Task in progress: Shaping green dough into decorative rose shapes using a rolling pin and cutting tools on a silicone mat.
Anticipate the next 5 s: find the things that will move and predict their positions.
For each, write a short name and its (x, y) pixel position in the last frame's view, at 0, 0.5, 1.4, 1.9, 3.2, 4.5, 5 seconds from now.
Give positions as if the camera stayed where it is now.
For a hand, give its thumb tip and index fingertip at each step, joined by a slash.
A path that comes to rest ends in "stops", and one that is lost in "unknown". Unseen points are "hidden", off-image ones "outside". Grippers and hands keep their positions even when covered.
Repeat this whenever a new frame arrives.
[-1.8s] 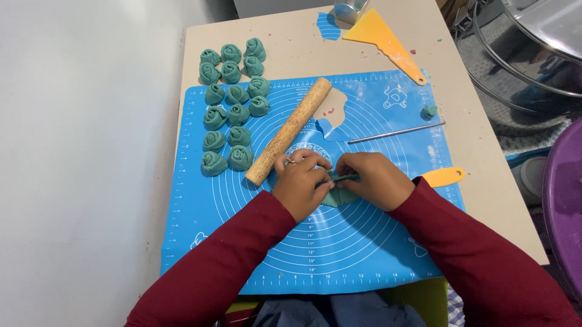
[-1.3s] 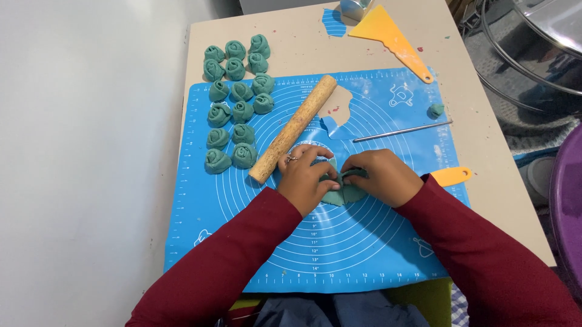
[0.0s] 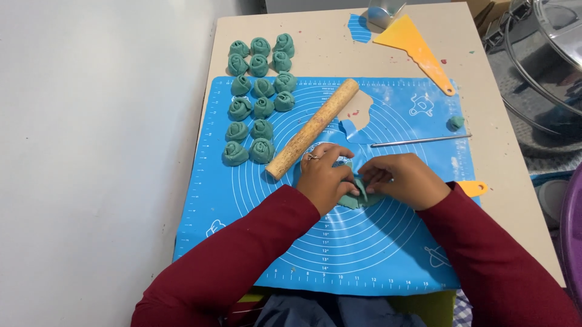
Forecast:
right hand: (369, 189)/(360, 174) (360, 190)/(356, 176) (367, 187)/(362, 178) (363, 185)/(361, 180) (367, 181)/(361, 177) (368, 179)/(364, 178) (381, 198)/(383, 189)

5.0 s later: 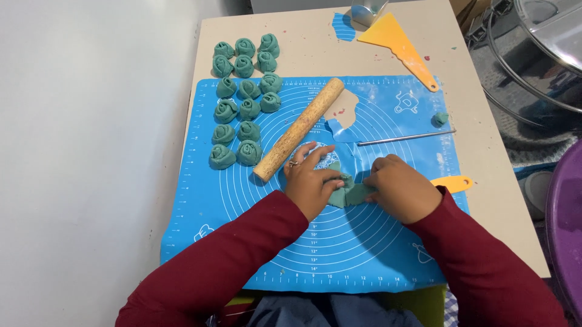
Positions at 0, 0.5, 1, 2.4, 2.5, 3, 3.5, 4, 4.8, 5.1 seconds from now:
thin metal rod: (406, 138) (406, 138) (406, 138) (406, 138) (406, 138) (405, 142) (351, 166) (349, 169) (350, 162) (352, 169)
left hand: (341, 182)/(339, 177) (339, 193)/(329, 164) (334, 187)/(322, 170) (318, 171)/(329, 164) (318, 180)/(329, 168) (304, 188)/(311, 172) (320, 195)/(329, 186) (322, 213)/(335, 186) (331, 199)/(325, 171) (344, 213)/(333, 190)
right hand: (369, 196)/(370, 187) (364, 183)/(364, 178) (367, 176)/(366, 169) (348, 164)/(345, 163) (351, 163)/(347, 162) (423, 139)/(418, 139) (366, 159)/(364, 161) (373, 171)/(365, 172) (377, 178)/(352, 157) (383, 181)/(360, 169)

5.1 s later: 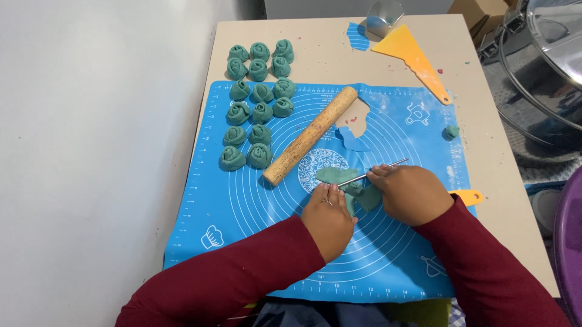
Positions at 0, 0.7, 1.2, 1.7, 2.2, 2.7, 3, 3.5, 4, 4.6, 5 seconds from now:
thin metal rod: (363, 176) (361, 171) (359, 167) (356, 161) (356, 157) (358, 178) (356, 171) (359, 176) (355, 171) (354, 167) (375, 180)
left hand: (353, 220)/(342, 196) (362, 221)/(333, 185) (358, 209)/(333, 180) (354, 195)/(327, 166) (354, 190)/(323, 157) (355, 214)/(338, 197) (354, 210)/(344, 182) (355, 214)/(343, 187) (363, 220)/(338, 180) (362, 209)/(338, 170) (357, 201)/(358, 197)
right hand: (393, 190)/(370, 176) (387, 181)/(364, 171) (384, 184)/(363, 169) (381, 184)/(360, 157) (379, 167)/(356, 151) (372, 174)/(369, 176) (374, 171)/(365, 169) (377, 171)/(364, 171) (388, 176)/(359, 167) (370, 164)/(363, 164) (389, 163)/(388, 167)

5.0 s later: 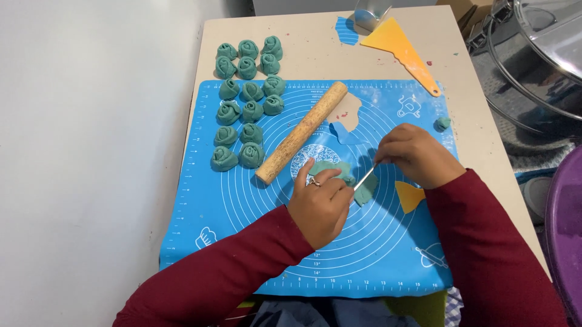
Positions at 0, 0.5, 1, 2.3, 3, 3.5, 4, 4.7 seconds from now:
thin metal rod: (366, 175) (360, 181) (360, 178) (365, 181) (370, 181) (371, 182) (367, 182) (376, 182)
left hand: (349, 196)/(350, 193) (352, 204)/(351, 196) (359, 211)/(348, 171) (354, 223)/(340, 166) stops
right hand: (381, 158)/(380, 162) (366, 173)/(364, 170) (359, 183)/(360, 165) (356, 212)/(363, 156) (362, 209)/(366, 159) (364, 213)/(366, 160) (353, 209)/(357, 160) (370, 215)/(367, 161)

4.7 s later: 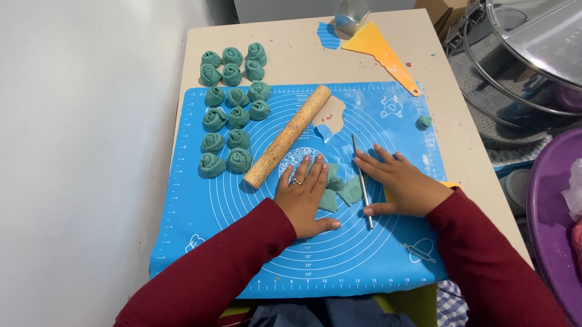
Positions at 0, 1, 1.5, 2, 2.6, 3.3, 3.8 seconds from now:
thin metal rod: (362, 182) (358, 182) (357, 181) (355, 182) (365, 185) (348, 194) (346, 196)
left hand: (340, 222)/(326, 167) (341, 222)/(327, 167) (340, 222)/(327, 168) (341, 222)/(327, 167) (338, 205)/(325, 168) (326, 181)/(318, 156) (323, 177)/(312, 145)
right hand: (358, 214)/(353, 161) (348, 211)/(341, 164) (348, 213)/(339, 162) (341, 214)/(337, 161) (371, 179)/(363, 173) (355, 197)/(348, 195) (351, 201)/(346, 200)

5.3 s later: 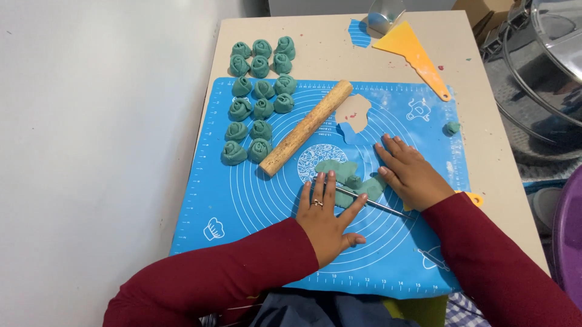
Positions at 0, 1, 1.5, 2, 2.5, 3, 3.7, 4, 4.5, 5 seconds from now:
thin metal rod: (363, 199) (367, 205) (367, 210) (364, 208) (365, 208) (358, 215) (357, 216) (359, 214) (356, 218) (355, 221)
left hand: (366, 238)/(365, 193) (367, 244)/(363, 197) (364, 247)/(361, 200) (363, 238)/(360, 198) (360, 237)/(361, 193) (354, 251)/(355, 207) (359, 247)/(352, 205) (356, 249)/(359, 205) (354, 254)/(354, 213) (353, 260)/(351, 216)
right hand: (380, 169)/(375, 144) (375, 156)/(373, 130) (374, 161)/(373, 131) (369, 160)/(371, 133) (374, 165)/(372, 131) stops

